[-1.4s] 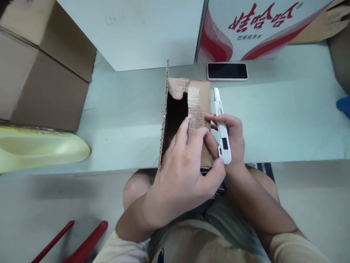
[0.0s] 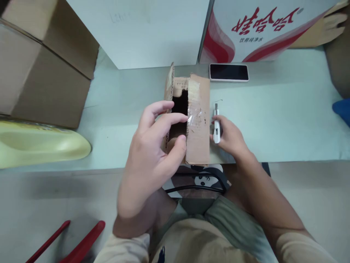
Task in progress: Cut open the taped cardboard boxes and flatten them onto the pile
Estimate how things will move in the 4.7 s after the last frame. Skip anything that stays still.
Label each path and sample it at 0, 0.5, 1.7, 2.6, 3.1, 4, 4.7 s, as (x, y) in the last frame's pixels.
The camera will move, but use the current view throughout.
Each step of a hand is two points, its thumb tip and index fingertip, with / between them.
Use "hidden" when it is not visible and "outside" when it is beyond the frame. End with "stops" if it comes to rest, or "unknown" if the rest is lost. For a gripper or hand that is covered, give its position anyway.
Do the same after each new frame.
small brown cardboard box with yellowish tape: (189, 119) (177, 116) (178, 111) (161, 111) (176, 92) (203, 94) (204, 89)
white utility knife: (217, 126) (208, 133) stops
left hand: (178, 135)/(187, 123) (163, 132)/(181, 115) (160, 128)/(182, 119) (127, 124)/(137, 109) (145, 119)/(144, 109) (182, 132)/(173, 121) (175, 118)/(163, 109)
right hand: (210, 133)/(212, 118) (219, 117)/(221, 102) (217, 81)/(225, 70) (218, 87)/(221, 68) (207, 131)/(204, 131) (202, 128)/(212, 111) (242, 112)/(226, 115)

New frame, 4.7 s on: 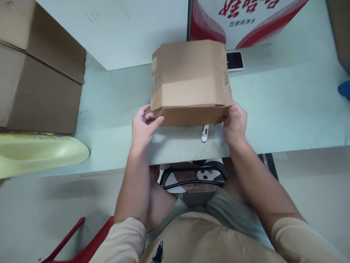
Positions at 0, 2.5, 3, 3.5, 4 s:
small brown cardboard box with yellowish tape: (191, 84) (199, 145) (186, 100) (173, 99) (182, 76)
right hand: (231, 105)/(218, 109) (234, 102)/(225, 115) (270, 98)/(231, 105) (233, 105)/(228, 102) (229, 113)/(218, 111)

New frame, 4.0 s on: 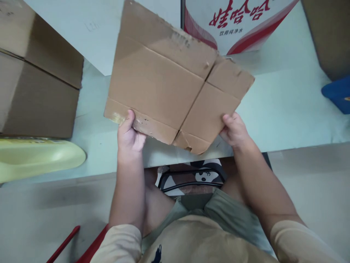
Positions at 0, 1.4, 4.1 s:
small brown cardboard box with yellowish tape: (175, 82) (253, 43) (253, 43)
small brown cardboard box with clear tape: (34, 99) (34, 99) (163, 138)
left hand: (132, 107)/(136, 108) (136, 110)/(138, 114) (103, 95)/(127, 118)

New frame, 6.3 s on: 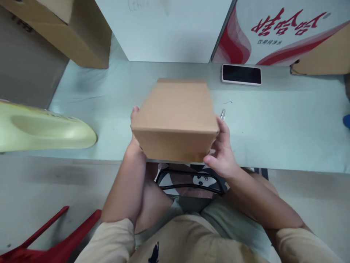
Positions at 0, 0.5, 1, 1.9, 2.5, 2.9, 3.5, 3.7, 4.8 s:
small brown cardboard box with clear tape: (176, 121) (195, 110) (188, 113) (196, 114) (203, 115) (200, 114) stops
white utility knife: (223, 115) (223, 115) (223, 115) (262, 119) (284, 133) (242, 140) (234, 142) (232, 141) (238, 149)
left hand: (136, 101)/(158, 109) (172, 122)/(174, 112) (176, 118)/(181, 106) (179, 117)/(184, 109) (187, 117)/(192, 110) stops
right hand: (201, 159)/(209, 116) (211, 148)/(205, 131) (207, 151)/(194, 138) (257, 114)/(238, 103) (261, 114)/(253, 114) (211, 131)/(218, 125) (214, 133)/(214, 125) (212, 133)/(211, 126) (214, 136)/(212, 136)

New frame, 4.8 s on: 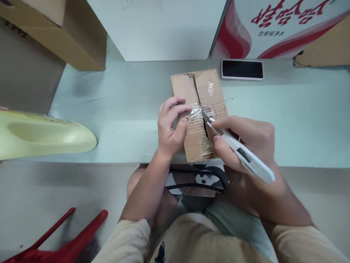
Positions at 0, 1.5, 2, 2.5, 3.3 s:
small brown cardboard box with clear tape: (200, 115) (185, 106) (179, 101) (174, 97) (198, 91)
white utility knife: (241, 150) (292, 117) (261, 121) (237, 124) (237, 124)
left hand: (186, 118)/(192, 111) (162, 107)/(166, 105) unknown
right hand: (215, 136)/(213, 136) (248, 114)/(245, 102) (209, 130)/(209, 121) (210, 139)/(201, 130) (217, 119)/(226, 102)

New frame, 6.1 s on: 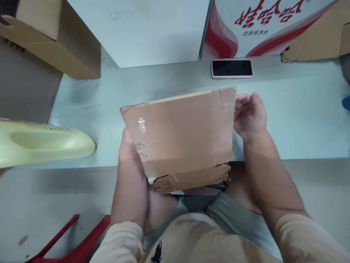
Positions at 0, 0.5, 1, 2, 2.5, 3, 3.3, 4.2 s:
small brown cardboard box with clear tape: (177, 130) (153, 99) (168, 86) (238, 45) outside (347, 21) stops
right hand: (258, 87)/(231, 103) (229, 98)/(225, 92) (230, 99)/(226, 98) (248, 107)/(248, 112) outside (326, 56)/(331, 56) (272, 83)/(270, 87) (27, 109)/outside

